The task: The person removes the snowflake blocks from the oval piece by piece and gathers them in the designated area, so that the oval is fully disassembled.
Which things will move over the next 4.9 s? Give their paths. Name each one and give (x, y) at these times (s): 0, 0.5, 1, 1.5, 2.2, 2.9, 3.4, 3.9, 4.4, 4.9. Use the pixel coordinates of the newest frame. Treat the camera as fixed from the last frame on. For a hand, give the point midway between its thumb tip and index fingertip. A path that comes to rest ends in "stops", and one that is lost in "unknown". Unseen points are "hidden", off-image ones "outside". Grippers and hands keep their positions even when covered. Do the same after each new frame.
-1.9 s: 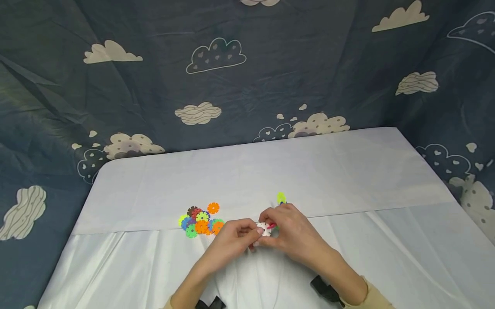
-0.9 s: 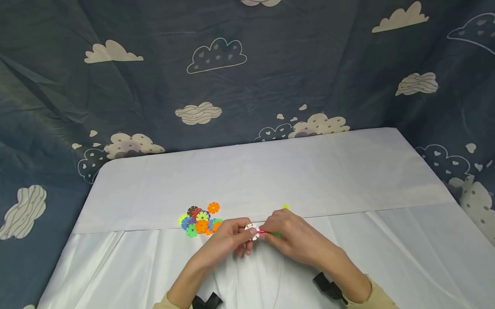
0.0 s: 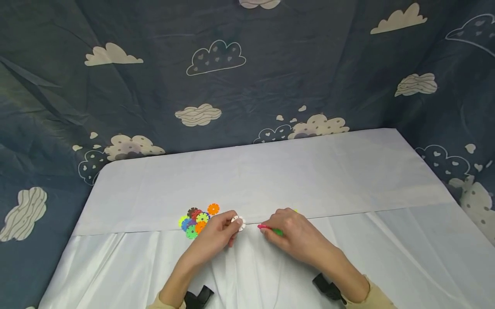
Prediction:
white snowflake block: (238, 223) (213, 216) stops
pink snowflake block: (263, 227) (263, 219) (257, 225) (254, 229) (251, 227) (252, 232) (252, 235) (252, 239) (229, 222) (212, 217)
green snowflake block: (278, 232) (275, 226) (267, 234) (264, 234) (262, 233) (264, 236) (265, 239) (269, 243) (269, 230) (267, 225)
green snowflake block: hidden hidden hidden hidden (271, 227) (272, 232) (273, 235) (275, 239) (277, 229) (275, 223)
left hand: (246, 227) (221, 215) (257, 225) (263, 234) (262, 233) (263, 237) (264, 240) (264, 244) (239, 221) (224, 211)
right hand: (269, 230) (271, 221) (267, 231) (261, 239) (263, 241) (262, 242) (265, 244) (269, 247) (266, 234) (267, 228)

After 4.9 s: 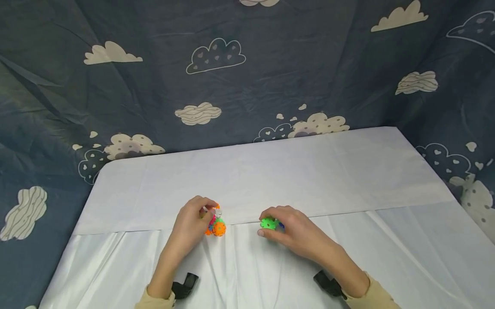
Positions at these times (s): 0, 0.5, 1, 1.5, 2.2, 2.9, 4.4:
green snowflake block: (268, 224) (263, 229) (252, 230) (250, 231) (247, 226) (214, 219) (214, 218)
green snowflake block: (275, 222) (269, 226) (262, 230) (261, 231) (264, 225) (261, 216) (251, 237)
dark blue snowflake block: (281, 226) (276, 230) (271, 233) (273, 236) (276, 230) (268, 227) (262, 239)
left hand: (224, 210) (265, 232) (260, 232) (261, 233) (257, 227) (219, 211) (261, 240)
right hand: (267, 227) (261, 233) (264, 237) (267, 238) (268, 231) (269, 220) (259, 242)

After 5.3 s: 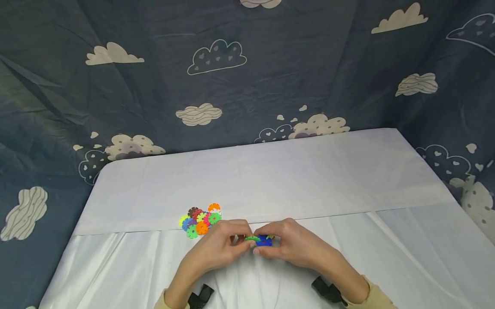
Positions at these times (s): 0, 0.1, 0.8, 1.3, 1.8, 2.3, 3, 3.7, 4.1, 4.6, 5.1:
green snowflake block: (252, 239) (252, 238) (255, 244) (248, 239) (230, 223) (218, 220) (223, 217) stops
dark blue snowflake block: (264, 241) (264, 241) (267, 246) (270, 241) (266, 230) (259, 225) (252, 227) (249, 238) (246, 238) (242, 228) (220, 230)
yellow snowflake block: (271, 237) (271, 238) (274, 242) (277, 236) (276, 227) (267, 223) (260, 223) (259, 237) (260, 239) (258, 226) (265, 219)
left hand: (259, 243) (259, 243) (262, 249) (258, 242) (238, 221) (224, 216) (258, 230) (259, 242) (255, 243) (249, 231) (226, 220)
right hand: (260, 247) (260, 247) (267, 252) (269, 247) (272, 230) (270, 224) (266, 226) (263, 242) (265, 248) (266, 231) (266, 222)

